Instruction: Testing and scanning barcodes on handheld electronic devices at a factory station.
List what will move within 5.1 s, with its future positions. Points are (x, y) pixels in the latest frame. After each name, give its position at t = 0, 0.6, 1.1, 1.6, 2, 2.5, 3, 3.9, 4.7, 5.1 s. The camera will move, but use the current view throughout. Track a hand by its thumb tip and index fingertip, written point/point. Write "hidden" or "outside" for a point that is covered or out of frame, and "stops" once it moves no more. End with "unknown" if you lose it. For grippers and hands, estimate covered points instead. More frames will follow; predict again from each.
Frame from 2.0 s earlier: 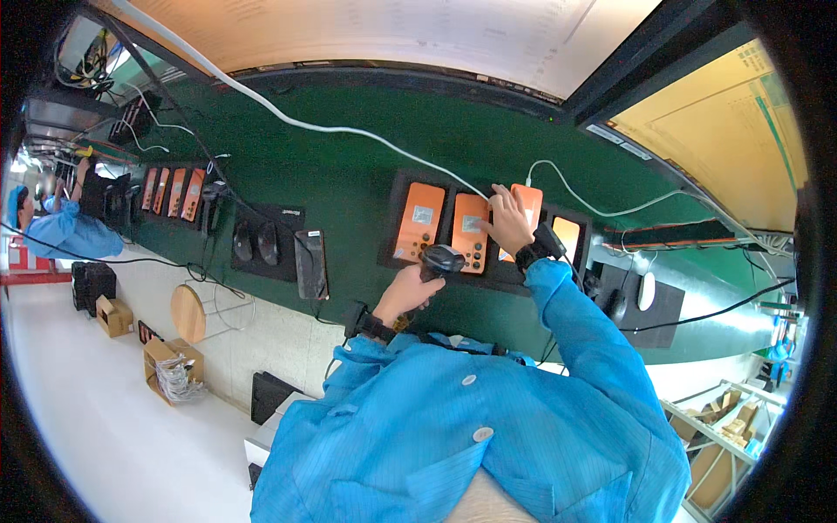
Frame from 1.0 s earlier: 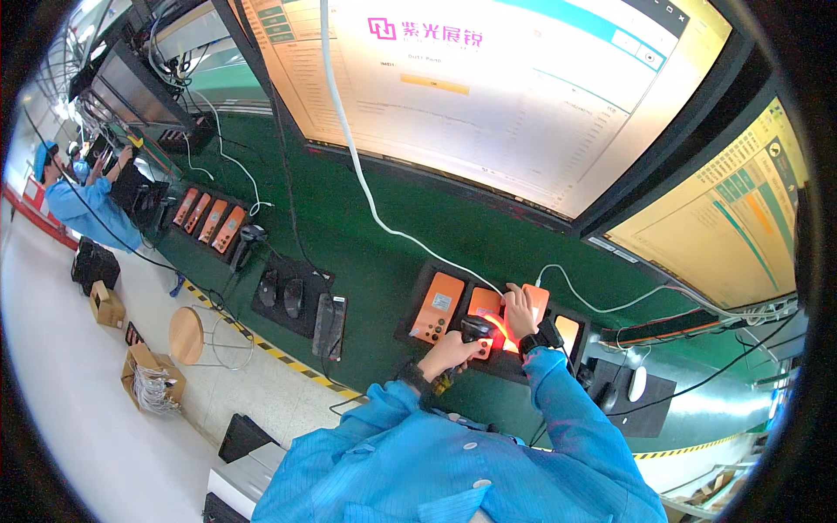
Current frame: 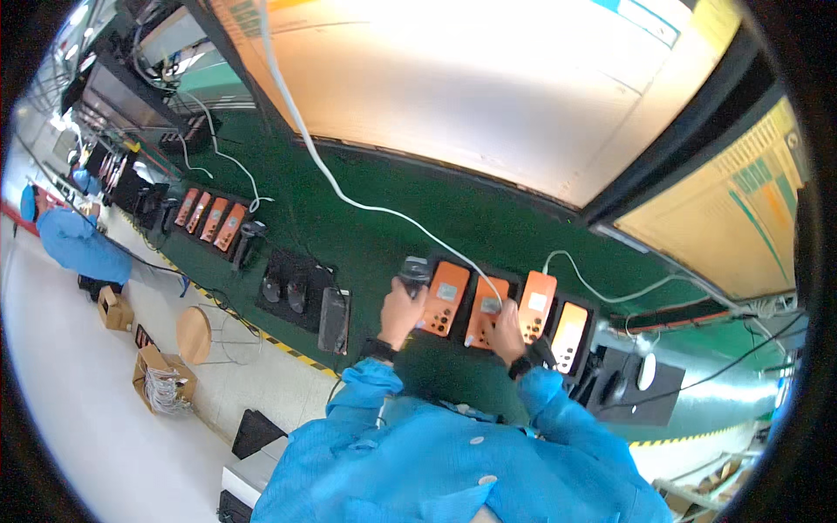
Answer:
black barcode scanner with yellow-taped handle: (412, 280) (392, 285) stops
orange smartphone: (485, 312) (485, 312) (491, 317) (490, 322) (490, 326) (486, 334) (493, 301) (487, 297) stops
long white USB cable: (353, 204) (385, 192) (395, 210) (383, 179) (383, 183) (363, 196) (478, 176) (478, 176) hidden hidden
left hand: (424, 287)/(405, 283) (444, 279)/(427, 255) (498, 312)/(493, 298) (499, 316)/(495, 302) (497, 322)/(492, 308) (479, 324)/(474, 310) (361, 446)/(358, 445) (246, 391)/(254, 392) (194, 265)/(199, 268) (180, 243)/(184, 247)
right hand: (485, 316)/(502, 301) (497, 318)/(506, 314) (524, 330)/(519, 330) (507, 301)/(506, 293) (505, 306)/(503, 298) (499, 317)/(499, 309) (519, 274)/(521, 260) (194, 362)/(198, 357) (208, 232)/(218, 217) (207, 183)/(208, 176)

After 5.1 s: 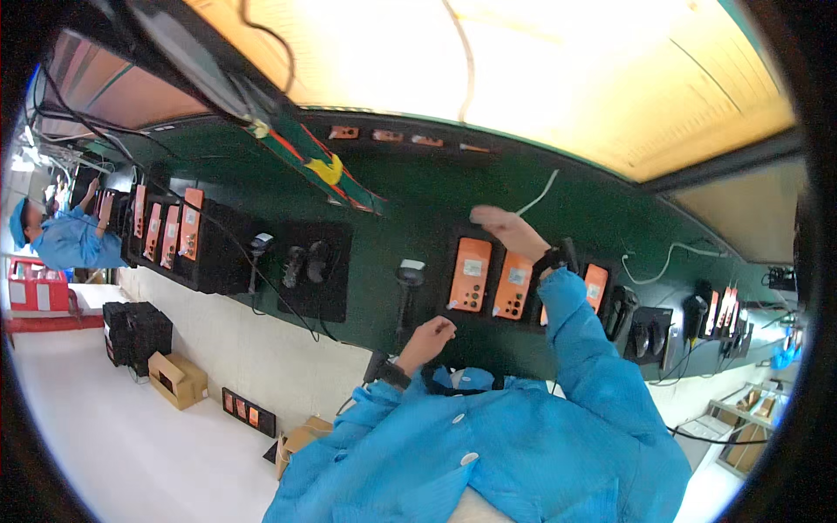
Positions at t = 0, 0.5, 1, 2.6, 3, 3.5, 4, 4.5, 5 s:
black foam tray of orange phones: (407, 139) (430, 156) (532, 258) (527, 291) stops
black barcode scanner: (620, 309) hidden hidden (599, 322) (614, 327) (622, 307) stops
orange smartphone: (475, 148) (544, 208) (614, 285) (601, 304) (601, 304) (601, 304) (601, 304) (597, 311) (611, 321)
orange smartphone: (344, 132) (398, 172) (460, 222) (461, 276) stops
left hand: (451, 327)/(452, 329) (436, 327)/(437, 327) (458, 261)/(472, 248) (585, 295)/(582, 252) (577, 292)/(579, 255) (583, 293)/(581, 248) (556, 307)/(563, 279) (586, 301)/(586, 274) (605, 313)/(601, 300)
right hand: (501, 224)/(491, 209) (523, 184)/(523, 181) (609, 334)/(610, 312) (589, 330)/(587, 329) (605, 330)/(602, 341) (616, 308)/(621, 306) (561, 303)/(579, 286) (590, 308)/(589, 293) (625, 278)/(625, 284)

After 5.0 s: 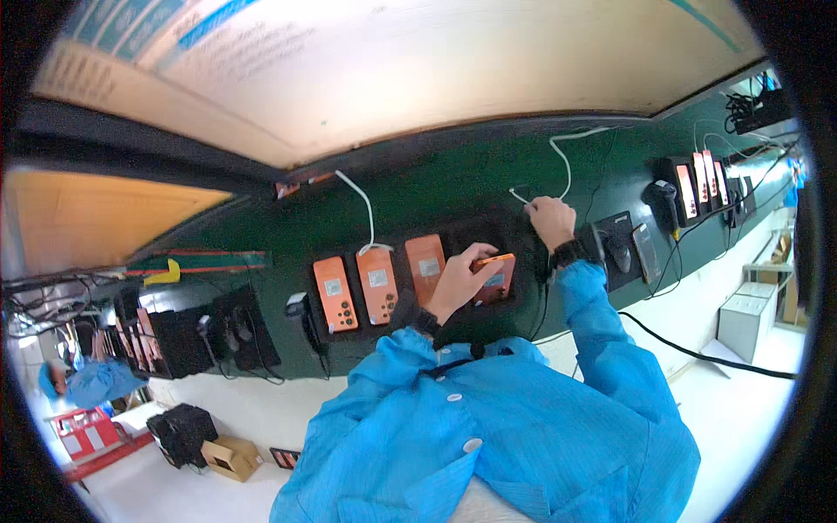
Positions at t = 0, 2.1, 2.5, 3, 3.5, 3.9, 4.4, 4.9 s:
black barcode scanner with white label: (302, 316) (302, 316) (304, 312) (302, 322) (322, 313) (317, 313) (303, 285) (283, 285)
orange smartphone: (493, 277) (489, 259) (485, 251) stops
white USB cable: (568, 170) (542, 172) stops
white USB cable: (369, 209) (369, 209) (341, 221) (289, 243) (314, 231) (326, 228) (358, 232) (389, 221)
left hand: (499, 264)/(493, 250) (406, 303)/(402, 291) (320, 316)/(302, 317) (321, 322)/(325, 329) (340, 316)/(346, 326) (333, 309)/(343, 320) (316, 291)/(315, 294) (329, 273)/(317, 251)
right hand: (531, 205)/(538, 211) (497, 240)/(498, 211) (386, 244)/(388, 224) (349, 278)/(357, 259) (352, 278)/(358, 260) (358, 272)/(358, 260) (351, 305)/(360, 285) (366, 294)/(374, 286)

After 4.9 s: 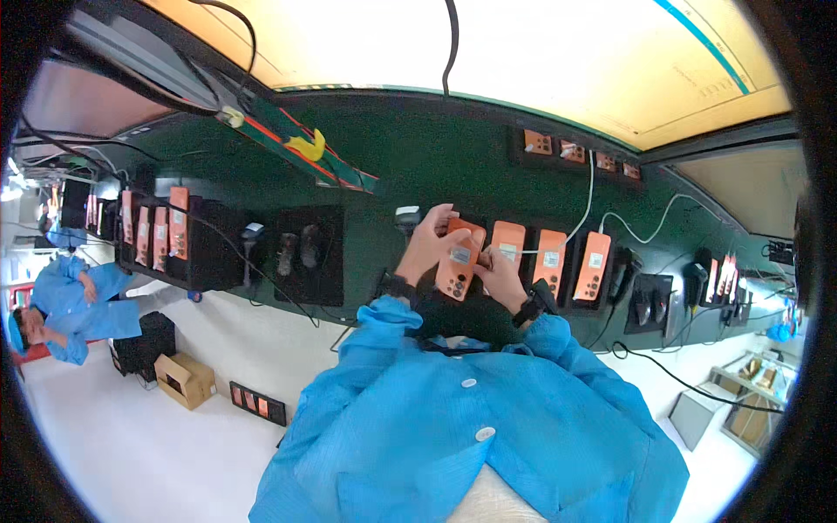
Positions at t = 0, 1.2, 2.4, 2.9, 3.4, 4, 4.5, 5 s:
white USB cable: hidden hidden hidden (757, 272) (757, 272) (761, 281) (776, 303) (781, 312)
orange smartphone: (459, 259) (462, 260) (479, 242) stops
white USB cable: (583, 217) (572, 225) (554, 174) stops
left hand: (465, 234)/(451, 206) (467, 250)/(467, 239) (573, 356)/(569, 351) (635, 363)/(633, 360) (687, 342)/(686, 338) (679, 344)/(677, 336) (689, 322)/(688, 315) (684, 318)/(683, 313)
right hand: (475, 267)/(486, 262) (478, 236)/(474, 226) (559, 384)/(557, 375) (618, 381)/(614, 376) (697, 330)/(694, 328) (720, 245)/(716, 247) (727, 258)/(723, 261) (715, 263)/(718, 257)

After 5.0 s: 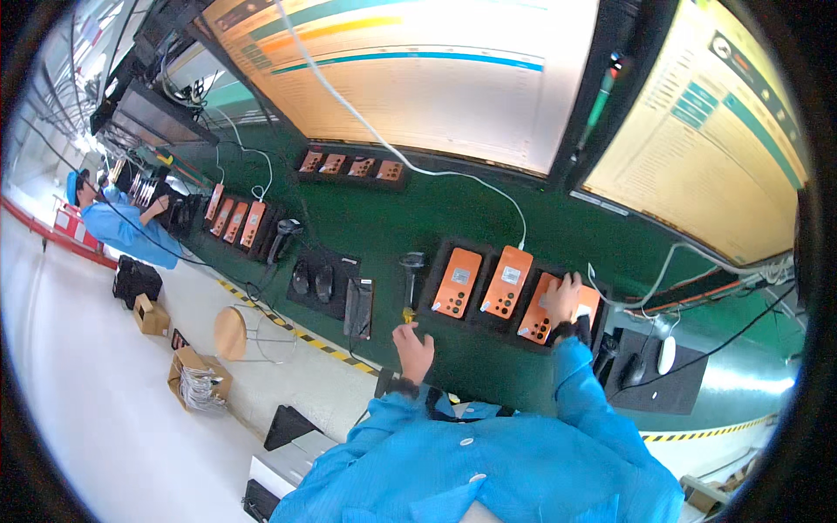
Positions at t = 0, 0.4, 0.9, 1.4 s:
black barcode scanner with yellow-taped handle: (412, 275) (418, 269) (404, 268) (390, 268)
left hand: (426, 335)/(415, 324) (426, 282)/(414, 279) (412, 282)/(398, 274) (394, 299)/(385, 281)
right hand: (556, 280)/(568, 272) (527, 274)/(545, 259) (464, 262)/(463, 253) (448, 213)/(447, 211)

